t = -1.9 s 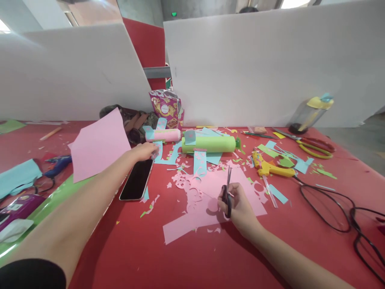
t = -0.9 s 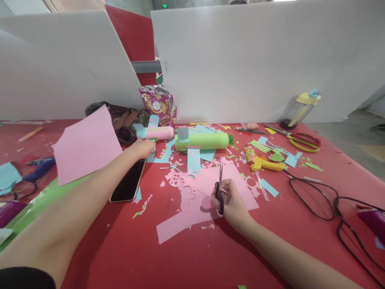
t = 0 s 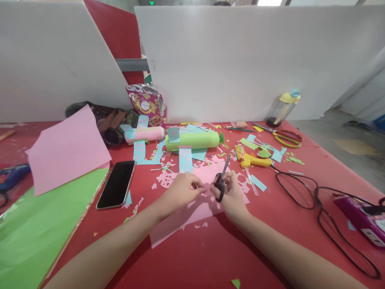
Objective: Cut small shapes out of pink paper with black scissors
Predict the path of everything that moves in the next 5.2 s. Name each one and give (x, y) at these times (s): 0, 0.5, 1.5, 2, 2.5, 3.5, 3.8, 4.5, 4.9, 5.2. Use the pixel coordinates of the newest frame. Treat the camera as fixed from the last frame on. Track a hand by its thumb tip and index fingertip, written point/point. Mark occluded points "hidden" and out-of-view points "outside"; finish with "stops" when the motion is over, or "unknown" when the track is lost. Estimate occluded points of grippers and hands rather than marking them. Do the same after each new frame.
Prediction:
black scissors: (221, 181) (221, 181) (220, 182) (220, 182) (218, 184) (210, 189) (205, 199) stops
small pink paper piece: (207, 188) (207, 189) (208, 188) (207, 188) (206, 191) (194, 168) (193, 170) (195, 172) stops
left hand: (205, 188)/(206, 195) (208, 191)/(205, 193) (207, 189)/(203, 188) (211, 191)/(206, 191) (208, 192)/(203, 201) (194, 169)/(190, 178) (191, 171)/(188, 178) (194, 174)/(192, 182) stops
right hand: (211, 187)/(224, 181) (210, 188)/(223, 181) (210, 190)/(222, 182) (210, 190)/(222, 182) (205, 194)/(220, 183) (204, 196)/(211, 190) (210, 209)/(206, 198) (210, 203)/(206, 199) stops

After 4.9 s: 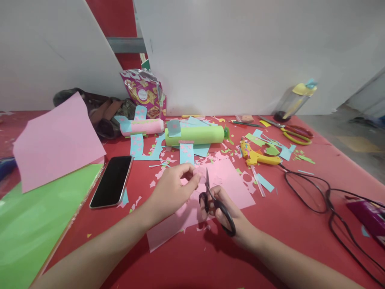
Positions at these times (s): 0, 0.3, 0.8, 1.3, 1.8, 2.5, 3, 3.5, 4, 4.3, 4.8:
small pink paper piece: (200, 173) (200, 172) (201, 173) (202, 176) (202, 176) (200, 176) (198, 180) (198, 180) (199, 181) (198, 181) (202, 180)
left hand: (199, 175)/(197, 184) (199, 175)/(197, 185) (202, 176)/(199, 186) (201, 180)/(197, 188) (203, 180)/(200, 188) (200, 179)/(197, 190) (197, 183)/(194, 193) (197, 184)/(192, 194) (198, 187)/(194, 195) (198, 186)/(193, 195) (203, 181)/(197, 191)
right hand: (218, 211)/(211, 204) (216, 210)/(212, 203) (219, 211)/(212, 204) (223, 212)/(212, 206) (220, 211)/(211, 207) (217, 214)/(212, 209) (218, 217)/(212, 210) (216, 218)/(213, 210) (216, 218)/(213, 209) (214, 218)/(212, 209) (215, 214)/(212, 207)

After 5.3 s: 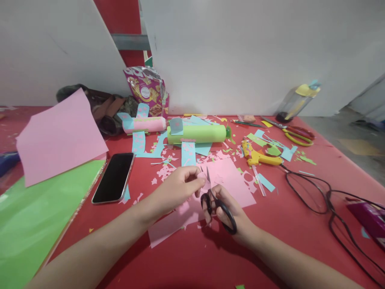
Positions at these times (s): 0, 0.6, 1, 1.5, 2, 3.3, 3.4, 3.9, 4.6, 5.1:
black scissors: (214, 201) (215, 200) (214, 200) (217, 199) (216, 200) (216, 201) (216, 201) (215, 202) (229, 189) (231, 189)
small pink paper piece: (206, 181) (209, 184) (210, 184) (211, 185) (212, 187) (213, 188) (213, 188) (213, 188) (214, 196) (212, 196)
left hand: (205, 179)/(201, 189) (207, 180)/(206, 193) (209, 181)/(203, 194) (212, 179)/(205, 196) (211, 181)/(207, 197) (212, 180)/(212, 198) (212, 180)/(212, 197) (212, 183)/(208, 197) (213, 190)/(205, 201) (215, 196)/(210, 209)
right hand: (218, 210)/(214, 204) (220, 208)/(214, 204) (221, 207)/(215, 203) (226, 206)/(216, 204) (220, 207)/(215, 204) (217, 206)/(214, 206) (217, 206)/(214, 206) (214, 206)/(213, 206) (218, 191)/(226, 188) (215, 193)/(227, 185)

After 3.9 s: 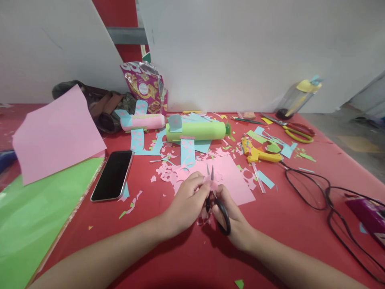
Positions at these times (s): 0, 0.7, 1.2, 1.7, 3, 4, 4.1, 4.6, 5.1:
black scissors: (214, 199) (229, 186) (230, 186) (234, 182) (230, 185) (219, 189) (214, 192) (213, 196) (213, 197)
small pink paper piece: (213, 185) (213, 193) (212, 193) (214, 188) (215, 188) (203, 169) (198, 162) (203, 169) (203, 171)
left hand: (211, 180)/(207, 194) (212, 187)/(204, 198) (215, 192)/(209, 206) (214, 186)/(206, 199) (215, 187)/(209, 200) (205, 170)/(197, 180) (200, 163)/(193, 175) (203, 169)/(197, 181) (203, 172)/(197, 184)
right hand: (214, 203)/(212, 203) (218, 188)/(226, 185) (214, 190)/(227, 181) (218, 186)/(231, 179) (213, 191)/(229, 182) (209, 193)/(222, 187) (211, 195)/(219, 191) (217, 206)/(214, 199) (219, 206)/(214, 201)

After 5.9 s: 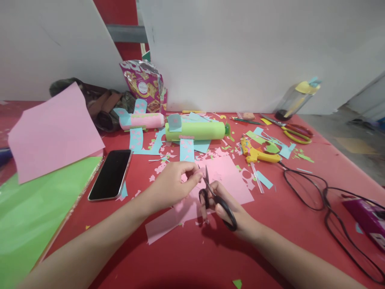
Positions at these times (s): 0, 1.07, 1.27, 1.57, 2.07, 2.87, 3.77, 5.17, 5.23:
black scissors: (212, 197) (209, 199) (209, 199) (209, 199) (211, 196) (211, 196) (210, 197) (220, 188) (220, 188)
small pink paper piece: (202, 172) (197, 174) (197, 174) (198, 173) (201, 171) (203, 175) (204, 178) (209, 192) (209, 191)
left hand: (201, 172)/(197, 185) (195, 176)/(191, 188) (196, 174)/(191, 186) (198, 175)/(192, 187) (205, 171)/(198, 186) (207, 173)/(201, 191) (204, 175)/(197, 190) (205, 190)/(201, 201) (205, 189)/(202, 199)
right hand: (217, 206)/(213, 201) (212, 206)/(213, 203) (213, 207)/(212, 202) (213, 207)/(212, 201) (216, 204)/(213, 200) (214, 202)/(212, 199) (208, 202)/(212, 199) (207, 195)/(223, 187) (207, 194)/(223, 187)

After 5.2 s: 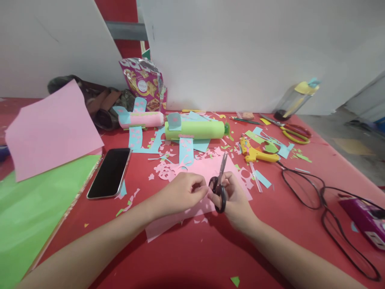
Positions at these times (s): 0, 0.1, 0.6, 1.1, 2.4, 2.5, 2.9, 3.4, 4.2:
black scissors: (219, 187) (219, 187) (224, 184) (219, 186) (210, 194) (210, 194) (210, 193) (208, 194) (207, 195)
small pink paper piece: (208, 190) (208, 189) (210, 185) (200, 168) (200, 169) (201, 170) (200, 169) (198, 169) (197, 172)
left hand: (205, 188)/(200, 199) (204, 188)/(201, 198) (212, 185)/(205, 197) (200, 170)/(197, 179) (199, 171)/(193, 183) (199, 171)/(194, 183) (200, 171)/(197, 183) (201, 171)/(195, 183) (200, 175)/(195, 186)
right hand: (207, 193)/(223, 186) (207, 193)/(222, 185) (210, 188)/(226, 182) (208, 190)/(221, 186) (217, 209)/(209, 197) (217, 209)/(209, 197) (217, 205)/(210, 198) (216, 203)/(212, 200) (215, 206)/(211, 201)

